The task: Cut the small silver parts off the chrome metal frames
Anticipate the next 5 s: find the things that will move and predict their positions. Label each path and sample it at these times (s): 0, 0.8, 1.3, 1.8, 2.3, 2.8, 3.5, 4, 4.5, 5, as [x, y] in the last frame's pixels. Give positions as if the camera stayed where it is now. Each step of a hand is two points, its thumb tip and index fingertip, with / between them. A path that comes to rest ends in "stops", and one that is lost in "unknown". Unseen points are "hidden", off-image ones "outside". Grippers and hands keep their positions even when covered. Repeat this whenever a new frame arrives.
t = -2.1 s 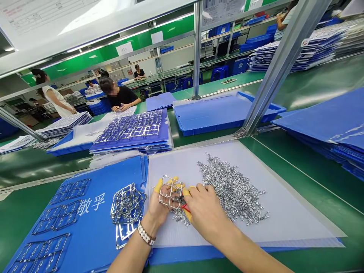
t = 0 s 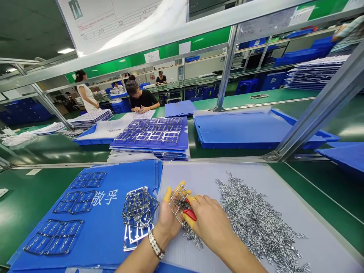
red-handled cutting pliers: [189, 211] [188, 211] [196, 206] [195, 205] [198, 206] [196, 206] [195, 204] [202, 209] [201, 211] [207, 213]
chrome grid frame with small silver parts: [180, 203] [180, 203] [182, 205] [182, 205] [184, 209] [183, 208] [185, 209] [187, 206] [187, 208] [190, 214]
left hand: [172, 186]/[185, 183] [172, 187]/[186, 186] [172, 187]/[187, 186] [175, 188]/[188, 188] [175, 188]/[191, 189] [175, 188]/[190, 189] [176, 188]/[191, 190] [178, 192]/[181, 184] [187, 200]/[188, 192] [191, 201]/[195, 196]
right hand: [189, 211]/[188, 203] [189, 212]/[188, 203] [198, 205]/[198, 199] [195, 204]/[196, 199] [200, 204]/[200, 199] [198, 206]/[197, 201] [200, 205]/[199, 199] [204, 209]/[202, 199] [201, 209]/[197, 198] [208, 210]/[203, 197]

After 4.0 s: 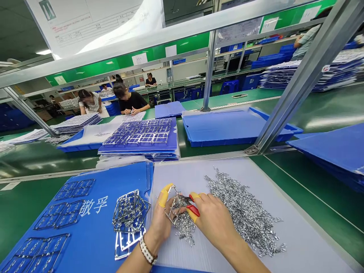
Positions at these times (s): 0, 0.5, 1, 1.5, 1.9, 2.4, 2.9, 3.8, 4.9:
red-handled cutting pliers: [192, 206] [190, 208] [197, 210] [196, 200] [192, 195] [191, 201] [194, 205] [207, 217] [210, 218]
left hand: [168, 192]/[171, 184] [177, 199]/[178, 191] [180, 199]/[185, 194] [181, 199]/[182, 192] [182, 200]/[185, 201] [182, 200]/[184, 202] [184, 206]/[189, 205] [185, 211]/[189, 212] [185, 213]/[190, 212]
right hand: [194, 206]/[192, 197] [191, 207]/[187, 196] [197, 206]/[192, 194] [189, 201]/[187, 194] [182, 193]/[181, 192] [182, 202]/[181, 193] [185, 205]/[180, 195] [207, 220]/[198, 209] [214, 220]/[204, 212]

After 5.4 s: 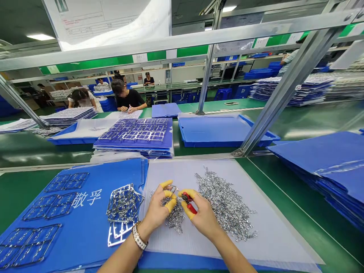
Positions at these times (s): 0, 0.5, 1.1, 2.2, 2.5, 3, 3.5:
red-handled cutting pliers: [190, 204] [189, 198] [186, 197] [178, 198] [178, 198] [178, 200] [174, 207]
chrome grid frame with small silver parts: [171, 196] [168, 194] [168, 193] [164, 193] stops
left hand: [174, 199]/[177, 200] [174, 196]/[175, 199] [173, 194]/[173, 193] [160, 183]/[168, 178] [160, 183]/[167, 178] [158, 182]/[165, 177] [159, 182]/[164, 177]
right hand: [184, 201]/[180, 196] [181, 194]/[182, 189] [179, 195]/[178, 189] [179, 196]/[180, 190] [179, 197]/[180, 191] [183, 197]/[181, 192] [176, 205]/[176, 198]

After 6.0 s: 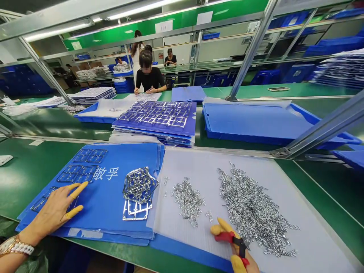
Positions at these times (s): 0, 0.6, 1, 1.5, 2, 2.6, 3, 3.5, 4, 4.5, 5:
red-handled cutting pliers: [232, 240] [217, 214] [195, 203] [192, 203] [191, 203] [193, 194] [194, 192] [205, 195] [205, 194] [206, 200] [199, 203]
chrome grid frame with small silver parts: [63, 202] [182, 181] [182, 185] [182, 186] [184, 187] [187, 190] [189, 190] [192, 191] [193, 191] [191, 188] [190, 189]
left hand: [82, 202]/[87, 183] [164, 159]/[185, 157] [171, 163]/[188, 164] [172, 163]/[189, 166] [174, 163]/[190, 167] [177, 166]/[194, 173] [183, 170]/[196, 171] [182, 169]/[199, 174] [183, 169]/[201, 176] [181, 168]/[199, 174] [180, 168]/[197, 173]
right hand: [233, 247]/[221, 222] [214, 215]/[213, 193] [194, 201]/[192, 183] [194, 200]/[190, 184] [196, 201]/[193, 193] [197, 192]/[195, 186] [201, 190]/[197, 183] [204, 192]/[206, 182] [208, 192]/[207, 185] [211, 197]/[208, 189] [209, 204]/[206, 204]

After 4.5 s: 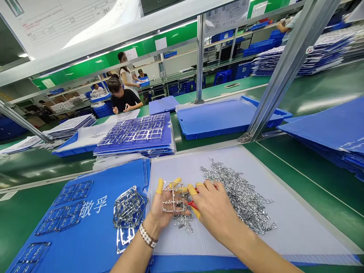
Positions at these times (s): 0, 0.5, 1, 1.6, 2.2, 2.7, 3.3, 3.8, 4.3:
red-handled cutting pliers: [192, 203] [187, 208] [193, 187] [162, 218] [178, 203] [184, 195] [190, 195] [189, 198] [188, 201]
left hand: [163, 178]/[182, 179] [163, 179]/[180, 179] [186, 202]/[173, 175] [159, 179]/[170, 172] [166, 183]/[172, 177] [166, 182]/[172, 177] [167, 183]/[172, 178] [165, 182]/[172, 178] [163, 182]/[169, 176]
right hand: [195, 198]/[191, 191] [195, 206]/[193, 207] [184, 185]/[184, 186] [172, 213]/[161, 204] [180, 203]/[177, 192] [182, 194]/[183, 184] [190, 195]/[190, 187] [189, 198]/[190, 190] [192, 200]/[189, 191]

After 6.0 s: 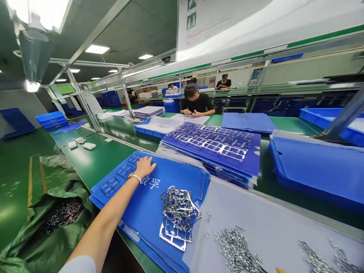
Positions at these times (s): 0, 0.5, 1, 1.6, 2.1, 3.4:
red-handled cutting pliers: hidden hidden hidden [278, 268] [254, 256] [263, 265]
chrome grid frame with small silver parts: [145, 161] [148, 163] [172, 171] [251, 243] [242, 237] [251, 249]
left hand: [158, 165]/[156, 160] [162, 167]/[158, 160] [170, 158]/[172, 148] [233, 209]/[257, 217] [235, 212]/[251, 214] [241, 219]/[261, 227]

